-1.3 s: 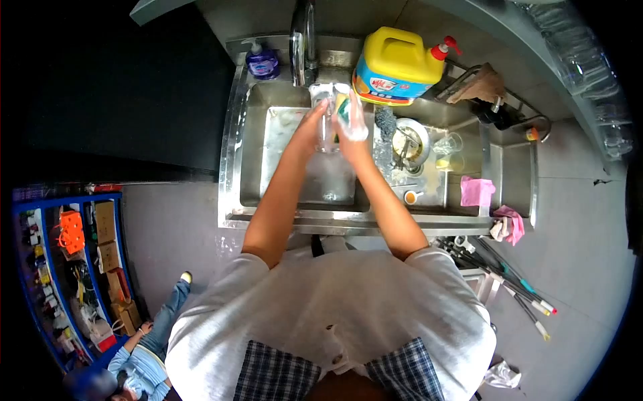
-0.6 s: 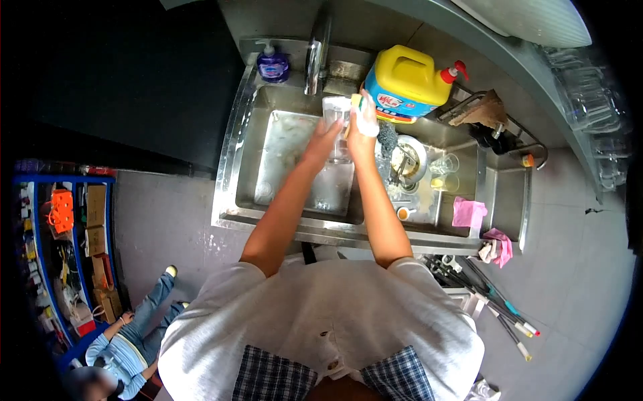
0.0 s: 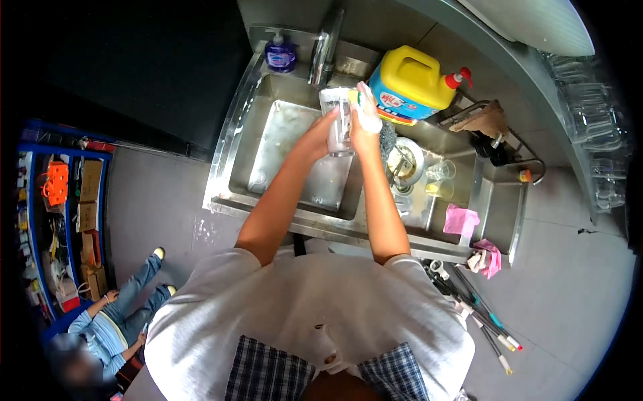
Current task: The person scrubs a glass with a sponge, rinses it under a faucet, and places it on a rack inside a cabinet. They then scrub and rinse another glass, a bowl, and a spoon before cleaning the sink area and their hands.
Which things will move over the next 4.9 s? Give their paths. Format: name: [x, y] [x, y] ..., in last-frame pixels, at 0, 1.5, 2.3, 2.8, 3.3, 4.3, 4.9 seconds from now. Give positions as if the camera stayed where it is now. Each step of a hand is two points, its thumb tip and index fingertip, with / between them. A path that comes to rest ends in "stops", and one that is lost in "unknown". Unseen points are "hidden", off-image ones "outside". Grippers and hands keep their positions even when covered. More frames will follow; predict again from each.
clear drinking glass: [338, 120] [338, 140] [303, 126] [303, 132] [296, 122] [309, 115] [315, 122]
green and yellow sponge: [357, 99] [346, 126] hidden hidden hidden [374, 172] [374, 172]
chrome faucet handle: [333, 71] [333, 71] [314, 85] [310, 78] [310, 78] hidden hidden
left hand: [335, 110]/[348, 114] [327, 127]/[353, 130] [314, 144]/[296, 116] [297, 143]/[299, 116] [283, 139]/[291, 115] [283, 100]/[308, 102] [299, 120]/[303, 113]
right hand: [355, 106]/[359, 88] [349, 148]/[341, 132] [311, 86]/[311, 86] [298, 123]/[293, 125] [301, 109]/[291, 116] [300, 141]/[313, 121] [345, 120]/[325, 117]

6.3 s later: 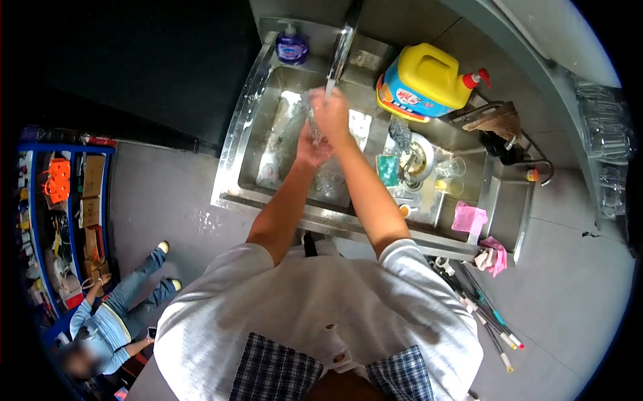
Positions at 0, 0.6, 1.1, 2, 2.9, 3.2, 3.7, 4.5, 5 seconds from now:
steel wool scourer: [400, 132] [400, 132] [400, 132] [400, 132] [323, 119] [329, 110] [327, 120] [329, 117] [326, 129]
left hand: [308, 117]/[329, 115] [340, 121]/[323, 86] [342, 125]/[329, 101] [315, 139]/[323, 114] [304, 135]/[318, 107] [307, 128]/[321, 98] [306, 134]/[315, 107] [306, 139]/[317, 118] [311, 141]/[329, 118]
right hand: [315, 98]/[314, 94] [336, 122]/[321, 121] [345, 103]/[336, 105] [317, 117]/[308, 118] [331, 126]/[321, 124] [318, 115]/[325, 101] [328, 104]/[330, 110] [334, 93]/[331, 108] [343, 140]/[322, 119]

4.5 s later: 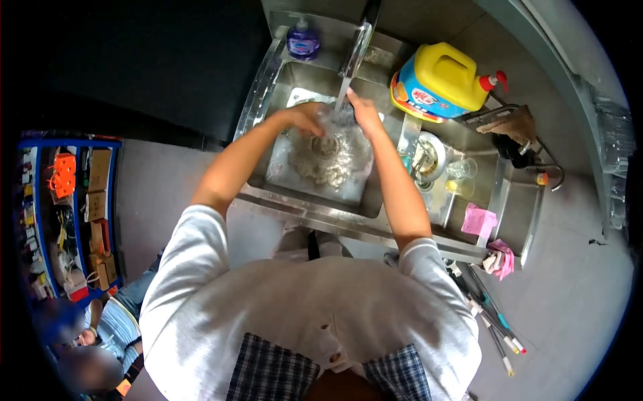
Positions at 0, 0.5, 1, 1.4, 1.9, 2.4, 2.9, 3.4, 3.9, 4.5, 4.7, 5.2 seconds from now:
clear drinking glass: [331, 118] [333, 126] [332, 119] [331, 116] [336, 112] [337, 109] [325, 117] [327, 125] [329, 125] [340, 123] [346, 123] [344, 129]
steel wool scourer: [343, 115] [340, 128] [338, 121] [336, 119] [398, 126] [409, 130] stops
left hand: [319, 137]/[329, 115] [324, 141]/[343, 117] [318, 136]/[340, 114] [318, 134]/[338, 112] [320, 126]/[326, 94] [345, 136]/[336, 110] [316, 135]/[307, 106] [313, 143]/[308, 122] [318, 131]/[317, 126] [335, 140]/[335, 119] [336, 117]/[348, 121] [334, 100]/[336, 110]
right hand: [348, 91]/[345, 106] [358, 141]/[336, 118] [351, 123]/[339, 114] [356, 113]/[342, 111] [401, 116]/[404, 115] [348, 131]/[369, 103] [318, 124]/[342, 102] [325, 128]/[344, 110] [321, 134]/[339, 115] [340, 119]/[353, 108] [350, 107]/[357, 111] [360, 126]/[357, 135]

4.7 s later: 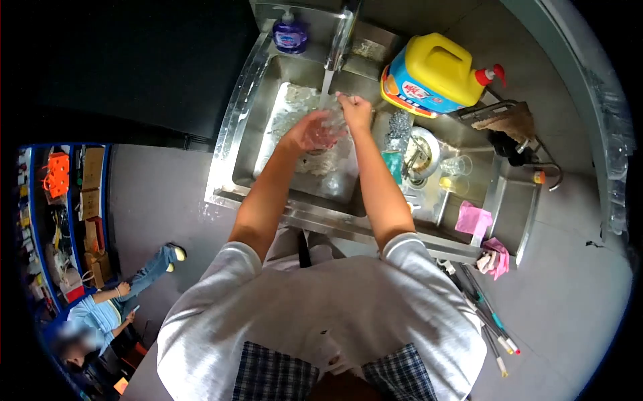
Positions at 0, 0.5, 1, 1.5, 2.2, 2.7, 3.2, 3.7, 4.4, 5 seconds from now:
clear drinking glass: [333, 118] [331, 125] [322, 106] [313, 115] [307, 149] [289, 147] [305, 131] [293, 173] [230, 190] [284, 159]
black glass-panel cabinet door: hidden hidden hidden hidden hidden hidden [50, 202] [50, 202] [50, 202] [71, 141]
left hand: [322, 113]/[334, 117] [320, 94]/[323, 105] [313, 111]/[329, 104] [289, 120]/[292, 115] [314, 135]/[318, 137] [302, 152]/[293, 144] [315, 167]/[286, 130] [309, 194]/[305, 162] [232, 175]/[256, 163] [135, 182]/[113, 160]
right hand: [337, 101]/[345, 106] [348, 121]/[345, 131] [307, 112]/[332, 84] [303, 120]/[330, 103] [336, 100]/[340, 98] [329, 70]/[341, 79] [307, 122]/[298, 126] [292, 166]/[299, 153] [243, 214]/[235, 171] [268, 169]/[281, 150]

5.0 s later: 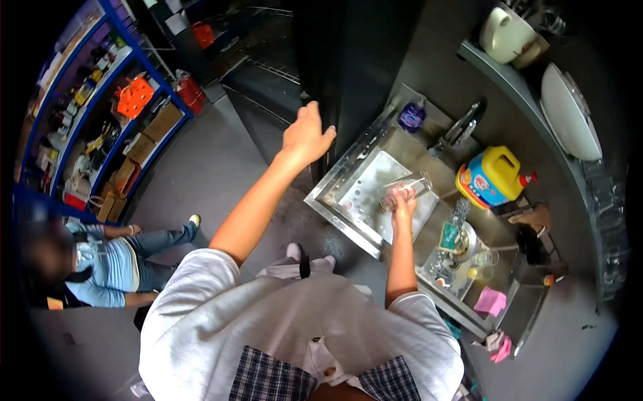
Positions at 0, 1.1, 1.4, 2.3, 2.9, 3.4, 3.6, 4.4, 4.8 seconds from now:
clear drinking glass: [405, 190] [299, 117] [265, 84] [288, 85] outside outside outside hidden hidden
black glass-panel cabinet door: [276, 65] [133, 80] [133, 80] [133, 80] [133, 80] [133, 80] [133, 80] [131, 102] [176, 110]
left hand: [338, 134]/[321, 108] [222, 224]/[220, 214] [227, 66]/[223, 51] outside outside outside [254, 15]/outside [156, 209]/[151, 202] [251, 196]/[236, 186]
right hand: [392, 192]/[404, 185] [275, 136]/[302, 106] [244, 108]/[269, 80] [262, 101]/[295, 78] outside outside outside [235, 125]/[242, 87] [444, 253]/[451, 246]

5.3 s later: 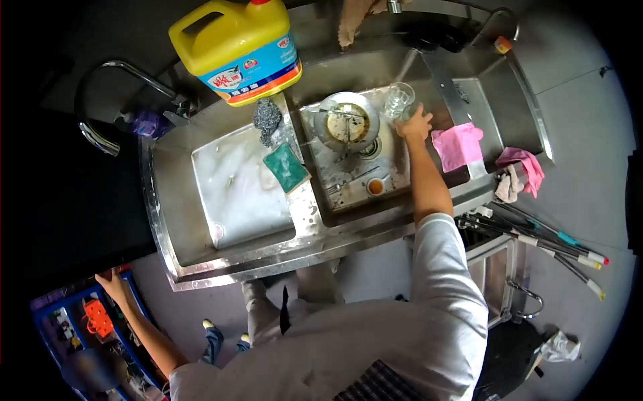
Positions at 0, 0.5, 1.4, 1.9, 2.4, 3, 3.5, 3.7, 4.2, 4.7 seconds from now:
chrome faucet handle: [179, 112] [179, 112] [169, 130] [154, 127] [154, 127] [154, 127] [154, 127] [156, 125] [160, 121] [165, 116]
clear drinking glass: [410, 120] [343, 121] [208, 181] [194, 169] [205, 174] [188, 180] [205, 163] [203, 162] [194, 171] [202, 187]
left hand: [114, 267]/[99, 265] [181, 258]/[166, 228] [196, 185]/[188, 173] [188, 189]/[167, 171] [179, 173]/[179, 158] [161, 176]/[176, 166] [167, 185]/[150, 157] [177, 175]/[164, 149] [184, 194]/[174, 167] [195, 203]/[178, 181]
right hand: [397, 124]/[422, 107] [335, 140]/[343, 84] [165, 134]/[165, 125] [197, 195]/[198, 172] [189, 207]/[187, 180] [155, 179]/[151, 159] [208, 156]/[200, 159] [199, 174]/[190, 177] [201, 175]/[206, 174] [161, 122]/[174, 115]

